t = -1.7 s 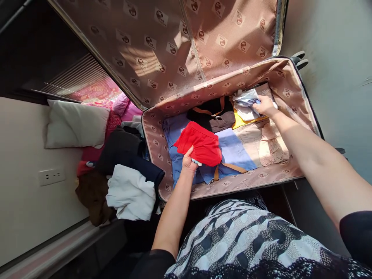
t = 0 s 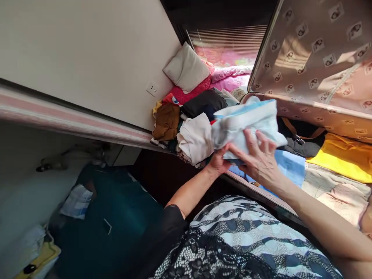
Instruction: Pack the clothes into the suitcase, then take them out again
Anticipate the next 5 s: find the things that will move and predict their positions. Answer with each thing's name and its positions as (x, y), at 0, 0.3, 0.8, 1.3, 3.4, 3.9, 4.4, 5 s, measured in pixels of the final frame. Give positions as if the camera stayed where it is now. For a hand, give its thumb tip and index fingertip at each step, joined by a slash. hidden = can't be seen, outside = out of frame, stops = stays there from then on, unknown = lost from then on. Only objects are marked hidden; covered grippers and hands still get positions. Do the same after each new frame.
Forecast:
red folded garment: (213, 122) (220, 139) (212, 144) stops
pale blue folded shorts stack: (247, 126) (198, 130) stops
tan strap with dark buckle: (296, 136) (296, 136) (296, 136) (296, 136) (315, 110) (314, 105) (320, 105) (316, 108)
left hand: (229, 139)/(237, 137) (187, 140)/(187, 138) (194, 142)/(185, 134) (272, 165)/(272, 162) (265, 155)/(267, 155) (264, 157)/(267, 157) unknown
right hand: (237, 165)/(225, 144) (199, 155)/(189, 142) (234, 152)/(233, 142) (311, 161)/(307, 157) (320, 106)/(319, 107) (314, 104)/(314, 104) (318, 104)/(318, 104) (294, 152)/(297, 154)

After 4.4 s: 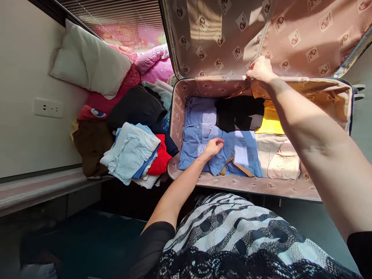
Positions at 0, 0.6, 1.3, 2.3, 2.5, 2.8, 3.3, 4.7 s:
peach garment: (284, 158) (284, 158) (284, 158) (284, 158) (284, 158) (284, 158) (284, 158) (262, 142)
tan strap with grey clip: (232, 160) (232, 160) (240, 180) (246, 191) (244, 188) stops
right hand: (250, 77)/(251, 77) (245, 130)/(247, 133) (243, 184)/(245, 189) (248, 196)/(244, 197) (248, 195)/(243, 195) (244, 194)/(240, 193) (244, 192)/(244, 198) (265, 156)/(266, 147)

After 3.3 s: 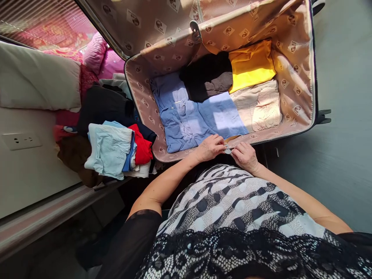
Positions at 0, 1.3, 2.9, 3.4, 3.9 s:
peach garment: (266, 105) (219, 92) (113, 157) stops
blue folded garment: (222, 115) (222, 115) (217, 119) (219, 114) (208, 112)
left hand: (226, 149)/(225, 150) (206, 149)/(210, 149) (209, 124)/(204, 117) (217, 120)/(211, 116) (208, 120)/(206, 119)
right hand: (230, 150)/(233, 155) (227, 104)/(233, 98) (224, 113)/(225, 105) unknown

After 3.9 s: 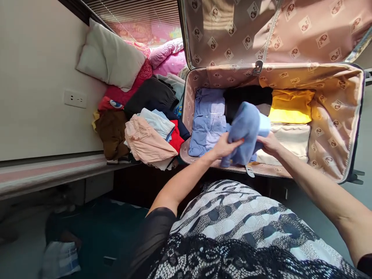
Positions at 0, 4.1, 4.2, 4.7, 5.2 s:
blue folded garment: (246, 133) (119, 134) (112, 136) stops
dark navy shorts: hidden (194, 142) (194, 142) (208, 138) (210, 139)
left hand: (245, 140)/(241, 139) (118, 139)/(112, 133) (102, 137)/(96, 132) (217, 145)/(217, 143) (209, 145)/(207, 144)
right hand: (248, 137)/(251, 132) (182, 106)/(183, 104) (205, 111)/(206, 110) (213, 133)/(218, 128) unknown

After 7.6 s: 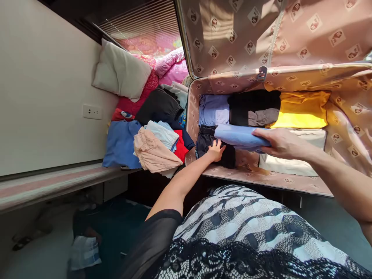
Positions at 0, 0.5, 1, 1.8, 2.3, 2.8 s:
light blue folded garment: (241, 136) (223, 123) (209, 113) (219, 108) (49, 113) (117, 145)
lavender folded garment: (214, 109) (214, 119) (214, 128) (213, 136) (108, 142) (131, 154)
left hand: (220, 159)/(225, 147) (222, 157)/(224, 151) (223, 155)/(224, 149) (213, 125)/(211, 116) (63, 137)/(75, 138) (112, 167)/(110, 169)

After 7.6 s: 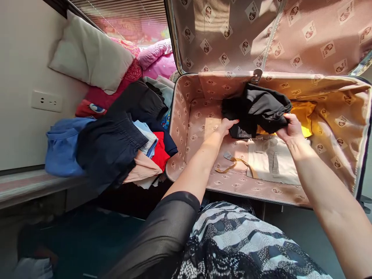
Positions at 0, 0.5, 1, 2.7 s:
black folded garment: (257, 111) (238, 139) (239, 144) (210, 129)
yellow folded garment: (302, 116) (302, 116) (302, 116) (244, 141)
left hand: (239, 120)/(236, 118) (222, 131)/(224, 135) (229, 147)/(228, 142) (223, 148)/(221, 143)
right hand: (280, 112)/(282, 115) (243, 160)/(238, 159) (241, 162)/(237, 161) (286, 137)/(291, 139)

